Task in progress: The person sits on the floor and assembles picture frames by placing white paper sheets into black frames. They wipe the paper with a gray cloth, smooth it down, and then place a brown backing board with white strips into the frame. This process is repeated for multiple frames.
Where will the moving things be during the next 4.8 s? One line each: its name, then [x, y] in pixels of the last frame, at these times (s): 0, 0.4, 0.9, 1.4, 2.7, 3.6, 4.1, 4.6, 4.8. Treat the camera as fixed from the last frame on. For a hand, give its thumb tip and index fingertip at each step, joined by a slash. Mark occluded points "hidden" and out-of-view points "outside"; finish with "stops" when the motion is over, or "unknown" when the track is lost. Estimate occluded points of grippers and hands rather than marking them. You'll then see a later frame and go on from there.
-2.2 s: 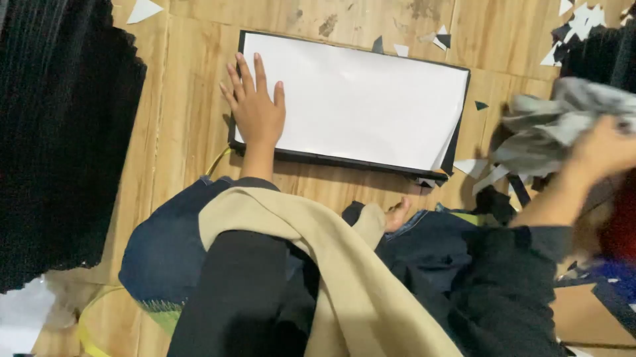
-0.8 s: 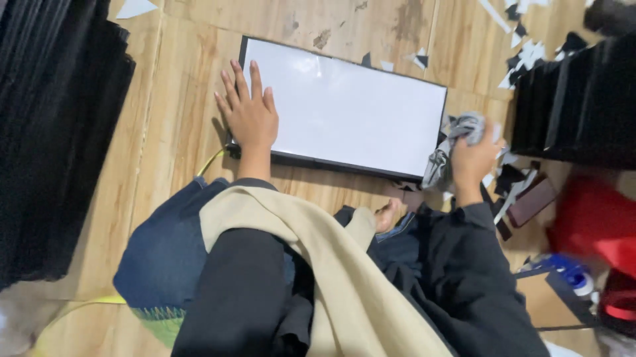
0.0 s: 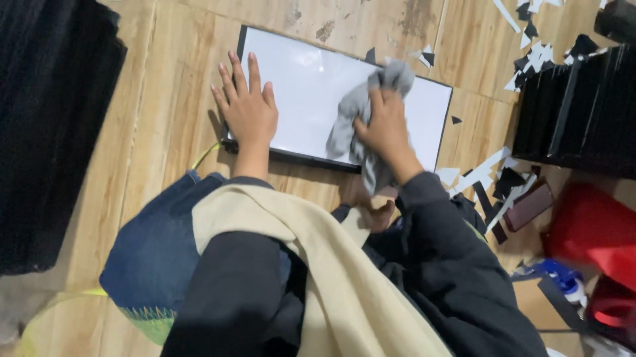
gray cloth: [370, 119] [351, 161] [343, 108] [319, 111] [392, 99] [490, 160] [502, 124] stops
left hand: [269, 80]/[250, 51] [269, 76]/[250, 47] [269, 77]/[249, 48] [269, 76]/[248, 47] [259, 83]/[250, 56] [232, 74]/[219, 66] [229, 70]/[219, 65] [244, 65]/[215, 52] [318, 62]/[302, 51]
right hand: [358, 118]/[370, 87] [345, 180]/[350, 144] [333, 120]/[343, 87] [309, 140]/[312, 101] [378, 87]/[399, 56] [500, 153]/[530, 132] unknown

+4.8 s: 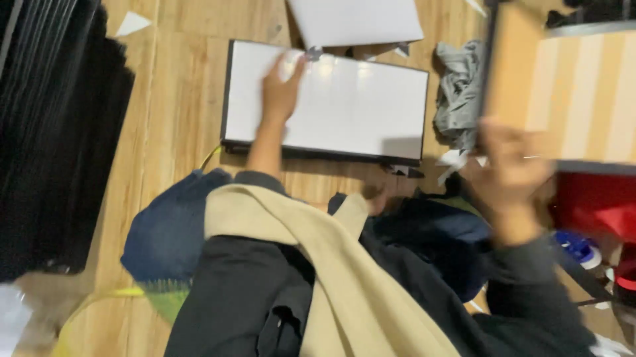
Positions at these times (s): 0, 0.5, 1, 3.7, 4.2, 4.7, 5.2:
black-edged brown board with white strips: [581, 97] [346, 152] [332, 126] [328, 98] stops
white paper sheet: [356, 21] [356, 21] [345, 2] [419, 102] [388, 54] [356, 66] [339, 108]
left hand: [297, 63]/[284, 58] [251, 99]/[246, 97] [239, 88]/[236, 87] [378, 38]/[421, 35] unknown
right hand: [485, 142]/[483, 124] [398, 127]/[401, 120] [336, 52]/[328, 38] [422, 61]/[489, 22] [423, 77]/[441, 87] [517, 48]/[522, 61] [436, 108]/[450, 108]

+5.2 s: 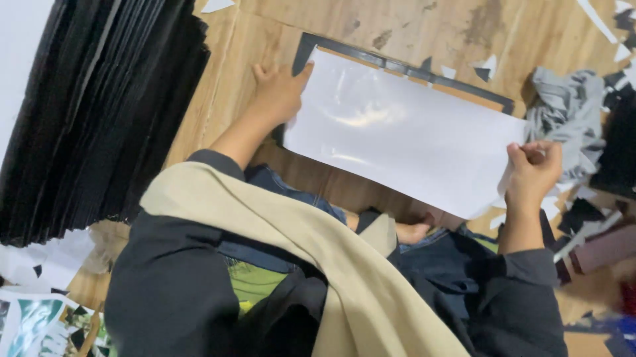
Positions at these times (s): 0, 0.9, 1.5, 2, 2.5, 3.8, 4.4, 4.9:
gray cloth: [566, 119] [566, 119] [566, 119] [566, 119] [566, 119] outside [393, 115] [496, 176]
white paper sheet: [402, 129] [397, 118] [385, 120] [382, 119] [389, 113] [388, 107] stops
left hand: [283, 98]/[312, 63] [292, 74]/[305, 44] [295, 72]/[308, 41] [294, 72]/[309, 41] [301, 77]/[309, 45] [335, 75]/[330, 46] [316, 74]/[322, 52] [312, 74]/[303, 44]
right hand: [514, 144]/[532, 150] [499, 126]/[503, 119] [498, 122]/[502, 115] [499, 120]/[503, 112] [469, 163]/[506, 113] outside [350, 120]/[360, 89] [514, 152]/[540, 134]

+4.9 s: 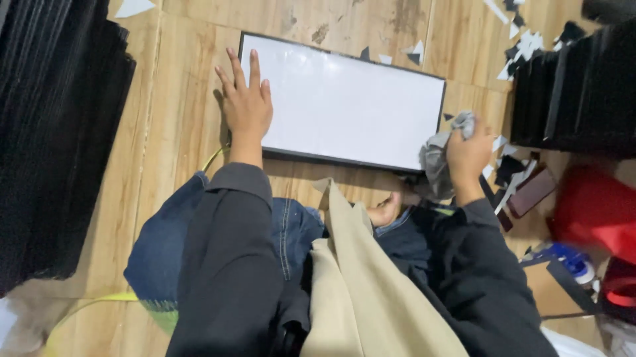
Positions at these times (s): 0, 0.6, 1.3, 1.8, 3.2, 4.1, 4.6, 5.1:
gray cloth: [443, 154] [361, 109] [388, 98] [380, 156] [358, 114] [294, 93] [296, 121] [382, 111]
left hand: [265, 82]/[251, 53] [262, 82]/[251, 53] [265, 78]/[250, 49] [267, 80]/[252, 51] [275, 81]/[252, 53] [207, 71]/[217, 59] [218, 70]/[216, 54] [255, 80]/[247, 55]
right hand: [457, 130]/[474, 112] [339, 110]/[340, 77] [363, 99]/[367, 74] [386, 139]/[382, 130] [348, 98]/[347, 75] [278, 92]/[256, 63] [273, 140]/[252, 110] [377, 94]/[377, 62]

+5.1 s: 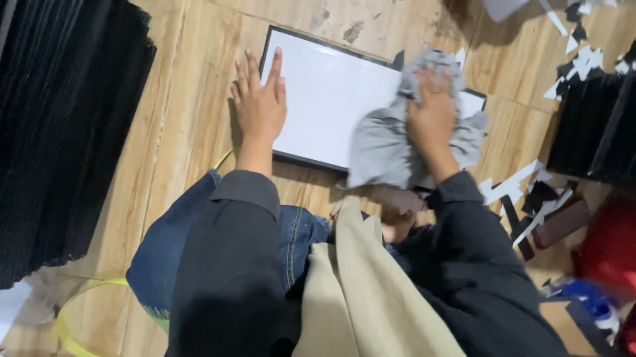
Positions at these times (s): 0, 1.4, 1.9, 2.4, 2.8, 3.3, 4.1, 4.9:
gray cloth: [417, 129] [519, 180] [528, 179] stops
black-edged brown board with white strips: hidden hidden hidden [456, 163] [379, 143] [370, 123] [386, 127] [379, 116]
white paper sheet: [505, 8] [505, 8] [505, 8] [505, 8] [505, 8] [505, 8] outside [431, 180]
left hand: [283, 78]/[278, 49] [284, 79]/[271, 49] [289, 80]/[274, 49] [262, 62]/[260, 47] [266, 61]/[267, 50] [314, 44]/[288, 24] [469, 9]/[470, 8] [408, 215]/[420, 194]
right hand: [412, 102]/[418, 68] [611, 150]/outside unknown

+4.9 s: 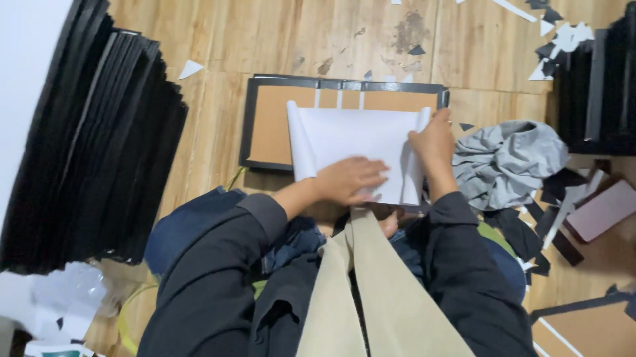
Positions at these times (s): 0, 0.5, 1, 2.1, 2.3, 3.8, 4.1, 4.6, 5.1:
gray cloth: [507, 162] [507, 162] [507, 162] [507, 162] [507, 162] [507, 162] [507, 162] [490, 154] hidden
white paper sheet: [360, 151] [345, 153] [349, 152] [346, 120] [346, 119] [337, 122] stops
left hand: [371, 197]/[382, 178] [267, 121]/[250, 105] [250, 125]/[247, 115] [235, 111]/[249, 83] [235, 112]/[249, 84] [246, 100]/[253, 85] [246, 103]/[253, 85] [294, 95]/[294, 76] [261, 99]/[254, 81]
right hand: [415, 134]/[436, 117] [430, 154]/[448, 134] [441, 140]/[455, 121] [434, 113]/[434, 96] [433, 114]/[434, 97] [425, 115]/[431, 95] [416, 146]/[436, 99] [489, 153]/[516, 141] unknown

